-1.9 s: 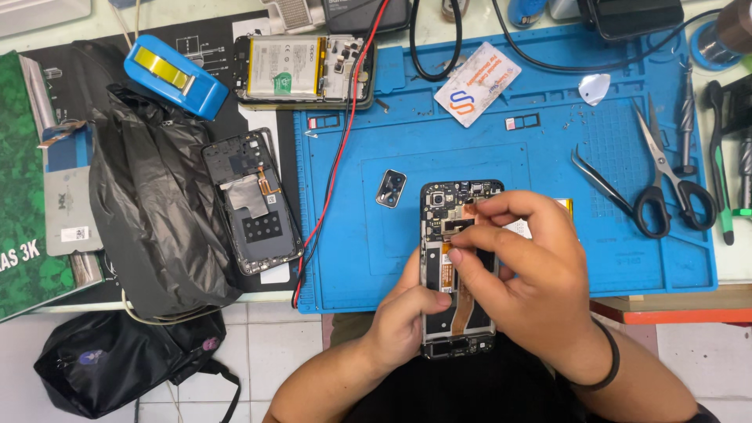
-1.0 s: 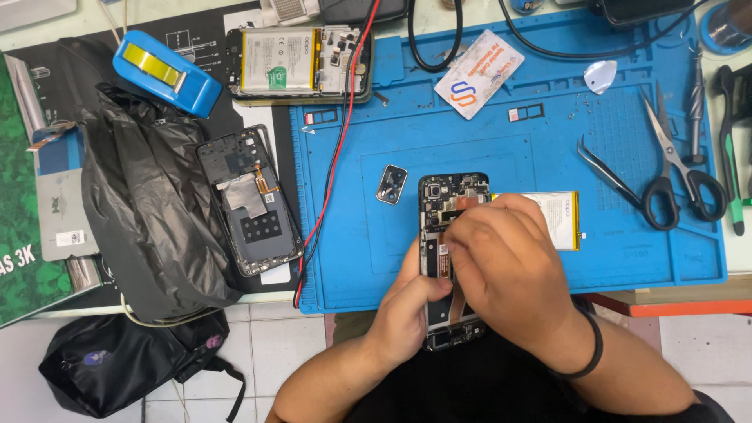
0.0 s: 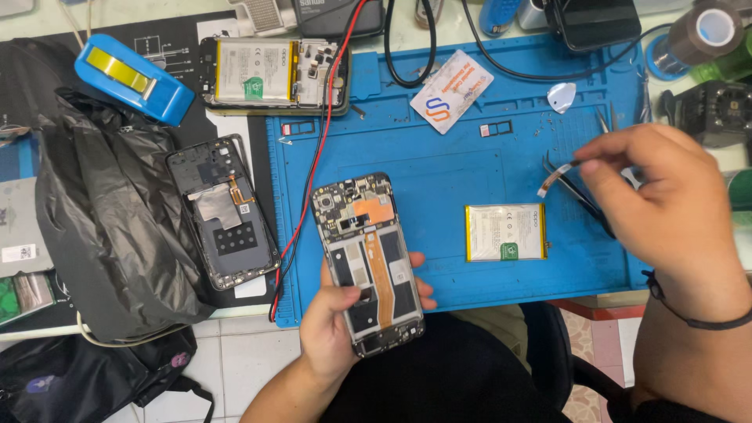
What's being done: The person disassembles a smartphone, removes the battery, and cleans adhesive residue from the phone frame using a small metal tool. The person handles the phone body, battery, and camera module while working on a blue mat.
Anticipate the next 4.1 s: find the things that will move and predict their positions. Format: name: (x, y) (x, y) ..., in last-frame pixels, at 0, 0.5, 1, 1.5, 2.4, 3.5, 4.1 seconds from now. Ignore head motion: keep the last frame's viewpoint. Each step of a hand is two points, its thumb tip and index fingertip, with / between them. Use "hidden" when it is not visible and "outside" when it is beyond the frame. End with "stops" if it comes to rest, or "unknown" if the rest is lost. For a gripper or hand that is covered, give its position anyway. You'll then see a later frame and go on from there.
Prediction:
smartphone body frame: (369, 264) (406, 327) (359, 305) (349, 263) (424, 250) (440, 261) (440, 261)
small orange flex cable: (553, 179) (311, 172) (254, 131) stops
loose silver battery with yellow edges: (505, 233) (505, 233) (505, 233) (508, 236) (550, 222) (546, 220) (598, 161)
left hand: (352, 289)/(382, 230) (388, 353)/(419, 286) (342, 332)/(369, 264) (346, 304)/(348, 225) (408, 328)/(376, 240) (374, 303)/(321, 234) (367, 303)/(319, 238)
right hand: (589, 164)/(589, 152) (325, 147)/(320, 135) (328, 179)/(321, 153) (528, 276)/(531, 208) (493, 294)/(480, 257) (532, 261)/(534, 205) (574, 209)/(623, 133)

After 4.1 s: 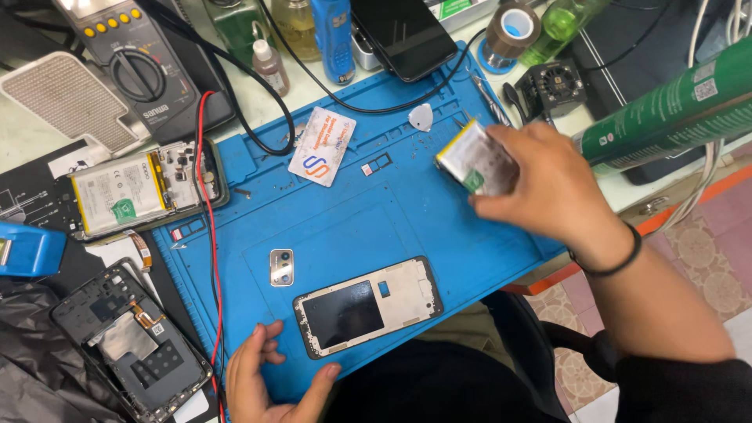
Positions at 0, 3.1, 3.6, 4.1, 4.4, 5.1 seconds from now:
smartphone body frame: (368, 307) (368, 307) (368, 307) (368, 307) (368, 307) (450, 202)
loose silver battery with yellow edges: (478, 162) hidden (484, 88) stops
right hand: (478, 209)/(490, 132) (563, 252)/(541, 242) (551, 283)/(541, 268) (538, 236)/(546, 219) (454, 310)/(440, 254) (512, 201)/(460, 227)

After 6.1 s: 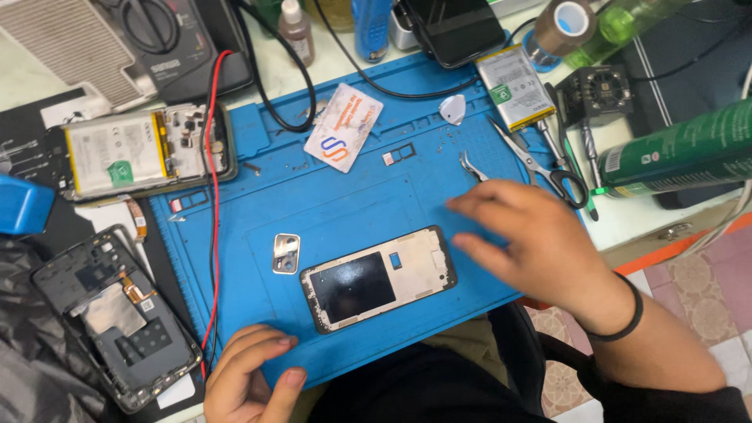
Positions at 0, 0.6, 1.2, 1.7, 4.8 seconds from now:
black-handled scissors: (538, 168) (555, 158) (535, 172) (547, 173) (547, 173)
left hand: (305, 366)/(284, 340) (287, 364)/(266, 344) (291, 361)/(270, 344) (320, 328)/(299, 316) unknown
right hand: (462, 246)/(455, 210) (589, 195)/(588, 165) (527, 218)/(536, 183) (345, 177)/(345, 113) outside

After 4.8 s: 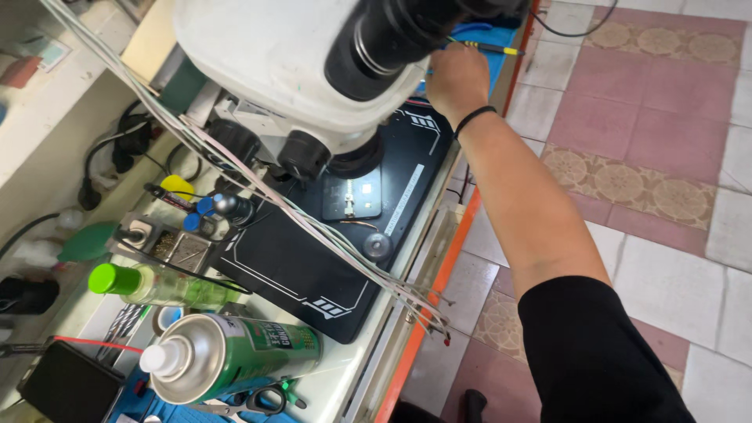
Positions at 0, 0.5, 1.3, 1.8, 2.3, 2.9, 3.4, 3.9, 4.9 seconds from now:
right hand: (430, 69)/(427, 58) (406, 58)/(410, 51) (328, 368)/(323, 364) outside outside outside outside outside outside

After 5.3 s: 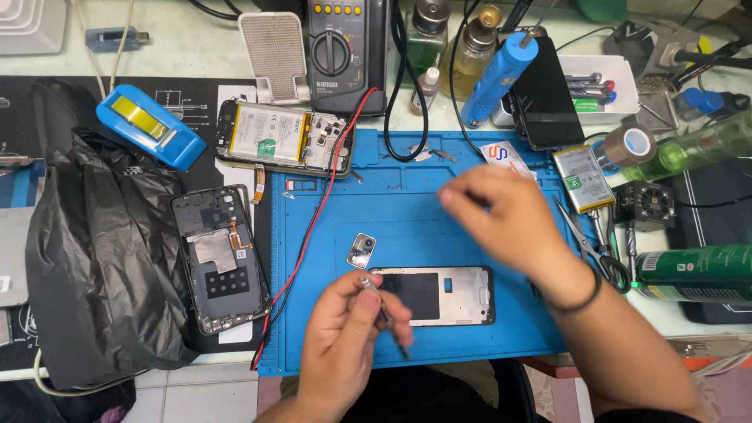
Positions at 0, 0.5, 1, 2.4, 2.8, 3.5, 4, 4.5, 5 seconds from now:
silver craft knife handle: (385, 317) (403, 339) (412, 325) (440, 359) (441, 352) (438, 346) (451, 360) (466, 364) (461, 381)
small dark knife blade: (444, 154) (439, 151) (465, 224) (475, 343) (474, 339) (464, 334) (476, 357) (491, 361) (505, 364)
left hand: (369, 302)/(382, 282) (404, 356)/(400, 333) (412, 340)/(413, 321) (447, 370)/(435, 355) (447, 363)/(437, 357) (448, 357)/(436, 346) (455, 376)/(454, 358) (462, 387)/(469, 368) (463, 395)/(455, 380)
right hand: (447, 203)/(447, 198) (449, 154)/(442, 148) (470, 222)/(474, 215) (480, 347)/(487, 323) (475, 347)/(485, 326) (480, 343)/(480, 327) (492, 364)/(496, 351) (493, 393)/(483, 369) (483, 397)/(476, 378)

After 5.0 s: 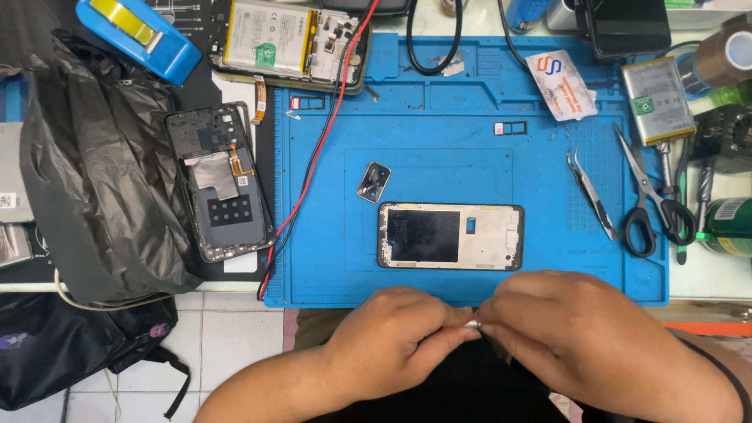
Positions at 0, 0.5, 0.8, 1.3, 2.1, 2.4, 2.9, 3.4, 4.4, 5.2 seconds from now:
smartphone body frame: (451, 236) (451, 236) (451, 236) (451, 236) (483, 222) (482, 220) (473, 216) (469, 216) (485, 222) (487, 219)
silver craft knife handle: (469, 324) (487, 325) (499, 335) (567, 288) (481, 236) (490, 237) (488, 240) (486, 243) (497, 246) (498, 247)
small dark knife blade: (521, 311) (537, 316) (545, 328) (505, 287) (450, 232) hidden hidden hidden hidden hidden
left hand: (469, 338)/(462, 323) (469, 355)/(474, 275) (488, 356)/(483, 265) (404, 296)/(391, 200) (436, 284)/(389, 177) (433, 280)/(374, 177) (431, 274)/(372, 169) (431, 272)/(375, 168) (427, 277)/(374, 175) (428, 277)/(377, 176)
right hand: (492, 342)/(486, 322) (498, 340)/(506, 319) (510, 349)/(507, 322) (553, 291)/(528, 276) (465, 237)/(469, 225) (433, 215)/(442, 216) (430, 215)/(439, 218) (427, 217)/(438, 223) (424, 228)/(438, 235) (427, 231)/(441, 239)

